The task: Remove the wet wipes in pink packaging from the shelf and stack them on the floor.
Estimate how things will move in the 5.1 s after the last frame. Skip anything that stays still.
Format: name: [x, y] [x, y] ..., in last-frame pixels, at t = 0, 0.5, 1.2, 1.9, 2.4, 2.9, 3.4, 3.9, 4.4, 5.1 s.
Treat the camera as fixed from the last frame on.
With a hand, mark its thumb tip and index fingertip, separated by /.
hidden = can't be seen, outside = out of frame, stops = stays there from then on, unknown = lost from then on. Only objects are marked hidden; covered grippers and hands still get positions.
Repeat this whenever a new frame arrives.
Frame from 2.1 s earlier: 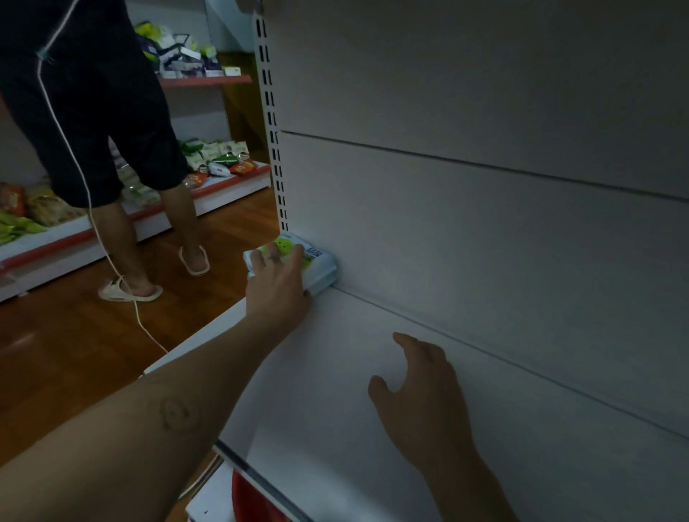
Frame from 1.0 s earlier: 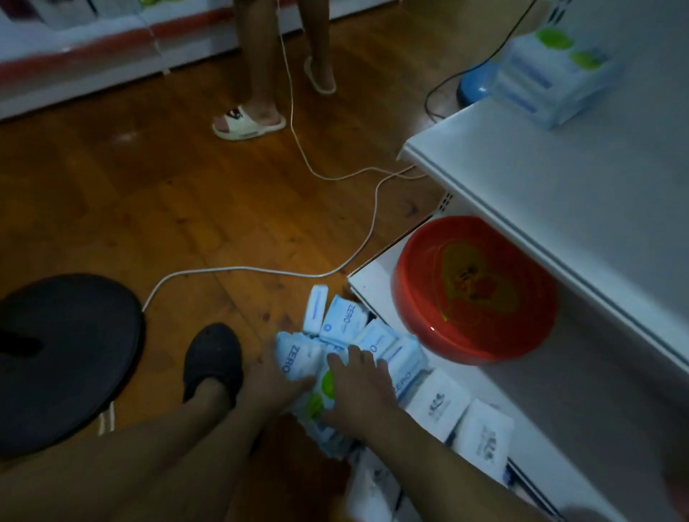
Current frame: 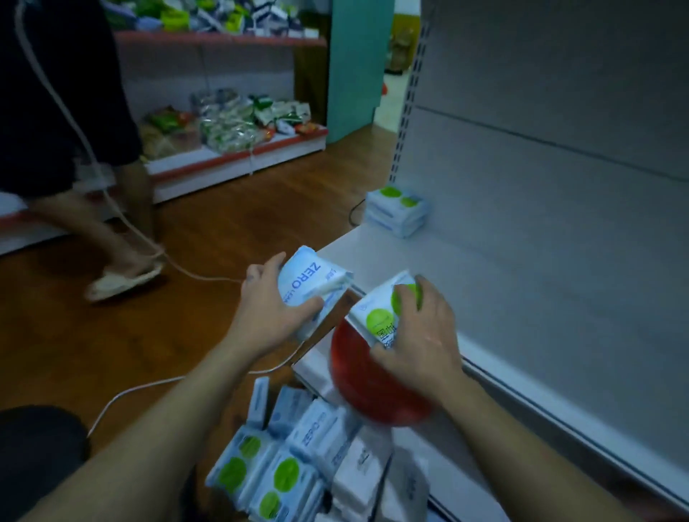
blue ZERO wipes pack: [312, 280] [372, 253] [375, 235] stops
blue wipes pack with green circles: [385, 309] [431, 273] [434, 237] stops
blue wipes pack with green circles: [241, 461] hidden hidden [246, 448] [253, 447] [276, 299] [379, 264] [355, 246] [396, 234] [447, 220]
blue wipes pack with green circles: [313, 428] [313, 428] [313, 428] [314, 425] [315, 427] [346, 324] [426, 282] [426, 266] stops
left hand: [322, 300]/[282, 252] [374, 270]/[365, 247] [362, 263]/[358, 243] [253, 472]/[218, 440] [261, 478]/[231, 440] [287, 327]/[259, 292] [386, 285]/[364, 259] [355, 262]/[338, 236] [405, 246]/[387, 223] [366, 258]/[354, 244]
right hand: [374, 346]/[398, 302] [433, 286]/[439, 276] [411, 277]/[426, 246] [309, 439]/[322, 406] [311, 454]/[329, 407] [335, 352]/[354, 311] [415, 304]/[444, 280] [433, 289]/[445, 265] [429, 285]/[446, 263] [431, 278]/[437, 264]

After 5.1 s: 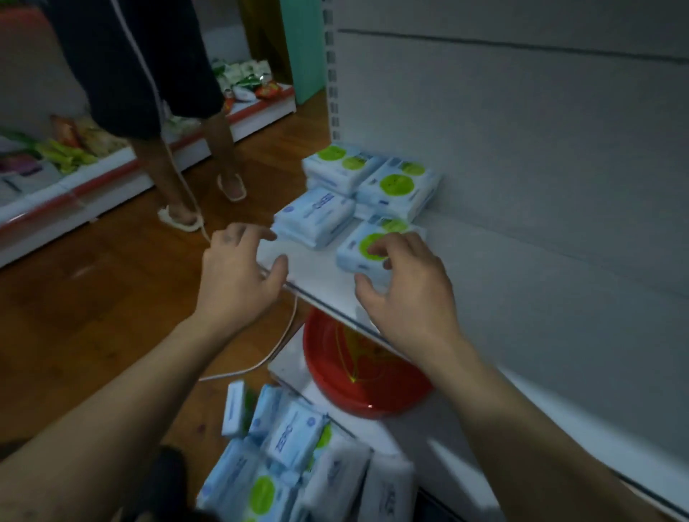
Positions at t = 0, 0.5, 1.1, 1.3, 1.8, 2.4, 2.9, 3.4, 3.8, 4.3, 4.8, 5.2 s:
blue ZERO wipes pack: [237, 408] [237, 408] [226, 398] [216, 375] [232, 261] [316, 199] [308, 205] stops
blue ZERO wipes pack: [294, 434] [282, 437] [287, 428] [266, 390] [334, 270] [366, 230] stops
blue ZERO wipes pack: [228, 476] [228, 476] [228, 476] [228, 476] [228, 476] [228, 476] [228, 476] [246, 457] [250, 471] [189, 418] [278, 287] [395, 208]
blue wipes pack with green circles: [265, 496] [265, 496] [265, 496] [265, 496] [265, 496] [265, 496] [265, 496] [265, 496] [254, 513] [218, 426] [364, 318] [474, 243]
left hand: [284, 256]/[271, 238] [212, 435]/[201, 411] [228, 421]/[234, 416] [203, 397]/[218, 388] [219, 297]/[203, 249] [318, 234]/[325, 215] [265, 283]/[252, 270] [232, 474]/[219, 442] [237, 485]/[215, 469] [167, 419]/[152, 410] [246, 284]/[229, 278] [377, 189]/[354, 185]
right hand: [359, 275]/[368, 254] [254, 452]/[259, 414] [261, 459]/[276, 408] [232, 430]/[257, 377] [314, 315]/[341, 251] [358, 258]/[371, 216] [299, 291]/[310, 254] [255, 488]/[265, 445] outside/[265, 466] [201, 480]/[234, 405] [341, 379]/[372, 291] [462, 281]/[494, 232]

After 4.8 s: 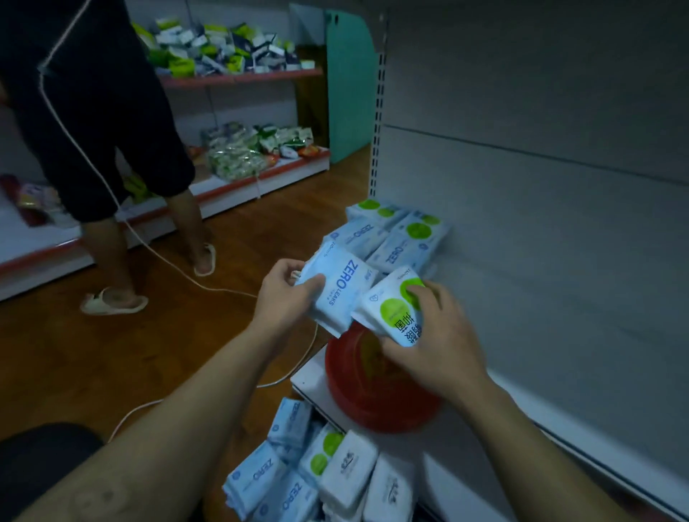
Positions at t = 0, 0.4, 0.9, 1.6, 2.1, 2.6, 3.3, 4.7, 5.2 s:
blue ZERO wipes pack: [339, 282] [421, 240] [485, 296] [472, 316] [458, 291] [439, 300] stops
blue wipes pack with green circles: [396, 306] [475, 272] [534, 307] [484, 275] [462, 257] stops
blue ZERO wipes pack: [254, 477] [254, 477] [254, 477] [254, 477] [254, 477] [254, 477] [268, 463] [286, 338] [418, 305]
blue ZERO wipes pack: [291, 500] [291, 500] [291, 500] [291, 500] [291, 500] [291, 500] [291, 500] [318, 372] [501, 284]
left hand: [323, 275]/[313, 270] [410, 226]/[395, 223] [508, 336]/[479, 317] [473, 345]/[462, 318] [471, 317]/[451, 300] [421, 331]/[405, 296] [262, 478]/[247, 451] [273, 371]/[249, 334] [431, 327]/[406, 292]
right hand: [380, 339]/[403, 289] [465, 297]/[489, 266] [535, 326]/[542, 296] [500, 300]/[497, 284] [474, 276]/[468, 275] [437, 299]/[448, 270] [301, 477]/[310, 442] [300, 416]/[324, 347] [484, 314]/[522, 278]

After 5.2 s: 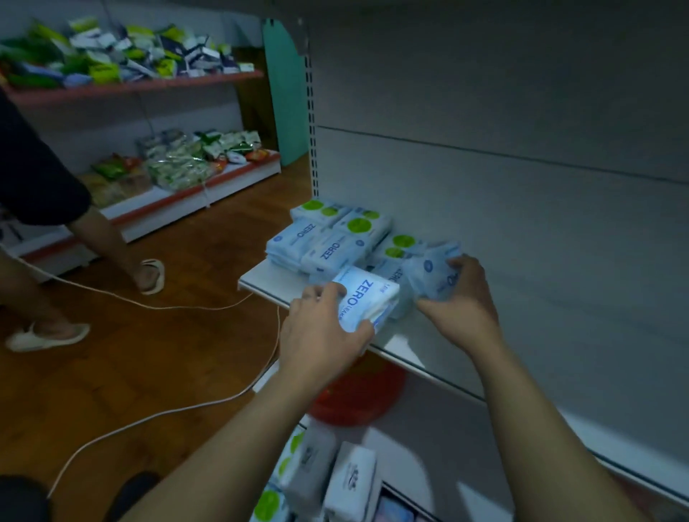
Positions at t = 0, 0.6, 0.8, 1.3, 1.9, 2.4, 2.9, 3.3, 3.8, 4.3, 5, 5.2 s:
blue ZERO wipes pack: [363, 298] [400, 270] [399, 270] [390, 271] [382, 276] stops
blue ZERO wipes pack: [434, 270] [400, 234] [406, 234] [397, 236] stops
blue ZERO wipes pack: [261, 433] [261, 433] [261, 433] [261, 433] [261, 433] [261, 433] [263, 422] [265, 427] [202, 427] [225, 310] [302, 211] [334, 191]
blue wipes pack with green circles: [290, 451] [290, 451] [290, 451] [290, 451] [290, 451] [290, 451] [294, 435] [299, 443] [243, 430] [281, 330] [399, 197] [394, 191]
left hand: [369, 318]/[344, 287] [411, 307]/[391, 271] [405, 311]/[391, 274] [362, 309]/[349, 268] [250, 411]/[235, 373] [230, 469]/[218, 444] [266, 442]/[259, 410] [277, 442]/[262, 421] [207, 449]/[199, 421] [239, 347]/[222, 316] [316, 233]/[300, 213] [346, 212]/[333, 192]
right hand: [419, 300]/[450, 263] [409, 239]/[413, 218] [424, 241]/[429, 229] [389, 277]/[399, 273] [294, 414]/[305, 361] [262, 459]/[273, 425] [271, 471]/[284, 430] [279, 459]/[285, 438] [233, 446]/[234, 439] [291, 352]/[286, 327] [412, 205]/[414, 189] [413, 218]/[408, 204]

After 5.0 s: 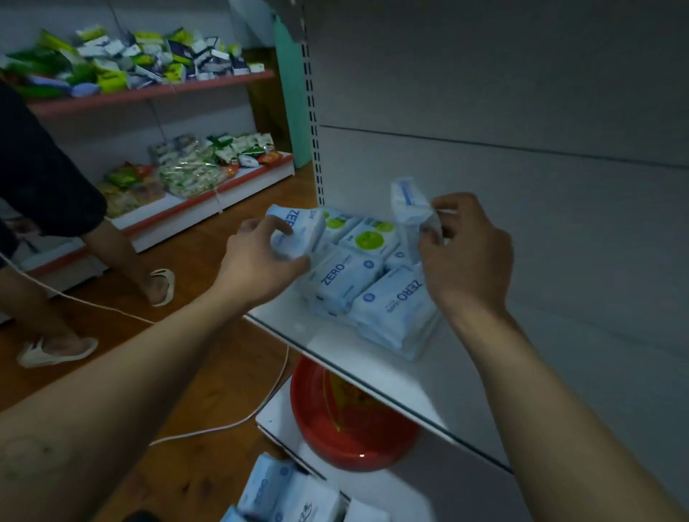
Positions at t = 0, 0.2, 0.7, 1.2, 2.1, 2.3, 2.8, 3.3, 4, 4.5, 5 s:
blue ZERO wipes pack: [295, 229] [335, 204] [365, 225] stops
blue wipes pack with green circles: [413, 213] [410, 202] [405, 232] [410, 234] stops
blue wipes pack with green circles: outside outside outside outside outside outside outside outside outside outside [213, 436]
blue ZERO wipes pack: hidden hidden hidden hidden [286, 498] [286, 498] [286, 498] [286, 477] [260, 512] outside [304, 456]
left hand: [312, 257]/[292, 231] [350, 228]/[334, 203] [361, 217]/[357, 202] [324, 226]/[308, 230] [251, 299]/[244, 274] [212, 398]/[203, 367] outside outside outside outside [214, 459]/[192, 437]
right hand: [431, 224]/[433, 202] [433, 234]/[425, 217] [392, 254]/[399, 240] [384, 266]/[398, 239] [264, 348]/[281, 300] [240, 421]/[253, 374] [238, 491]/[248, 458] [266, 505]/[270, 496] [270, 501]/[269, 483] outside/[290, 508] [310, 445]/[325, 436]

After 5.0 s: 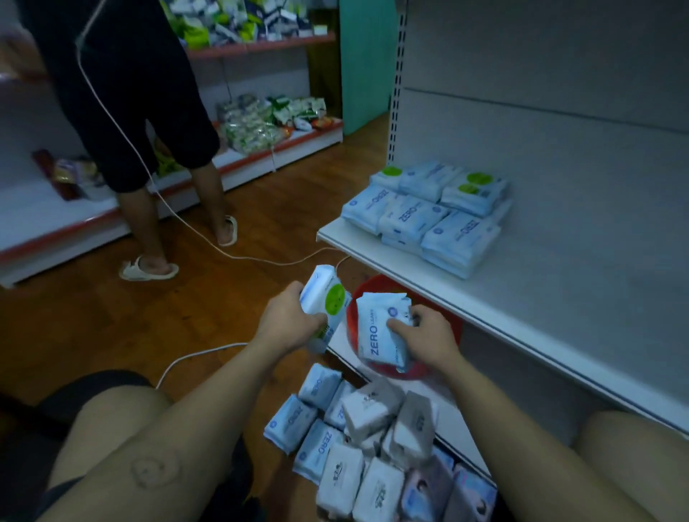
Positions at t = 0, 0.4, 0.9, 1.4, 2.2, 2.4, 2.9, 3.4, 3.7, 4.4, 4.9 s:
blue wipes pack with green circles: [325, 302] [371, 231] [419, 175] [409, 201] stops
blue ZERO wipes pack: [383, 327] [433, 255] [474, 213] [454, 220] [460, 221] stops
white wipes pack: [372, 405] [372, 405] [372, 405] [372, 405] [372, 405] [382, 403] [377, 399] [371, 276] [477, 259] [539, 263] [546, 238]
white wipes pack: [415, 426] [415, 426] [415, 426] [415, 426] [415, 426] [411, 423] [415, 416] [419, 325] [563, 285] [587, 286] [600, 260]
left hand: [326, 316]/[310, 302] [374, 247]/[357, 225] [411, 199]/[411, 171] [418, 216]/[409, 194] [380, 385]/[371, 351] [380, 421]/[373, 371] [377, 409]/[366, 366] [384, 297]/[362, 265] [509, 275]/[478, 235] [553, 291]/[556, 265] [561, 266]/[560, 236]
right hand: [388, 321]/[397, 319] [441, 248]/[449, 251] [487, 206]/[519, 203] [472, 226]/[486, 230] [410, 381]/[418, 366] [403, 434]/[423, 386] [417, 438]/[426, 380] [433, 356]/[439, 301] [579, 310]/[599, 264] [614, 294]/[632, 274] [614, 284]/[628, 257]

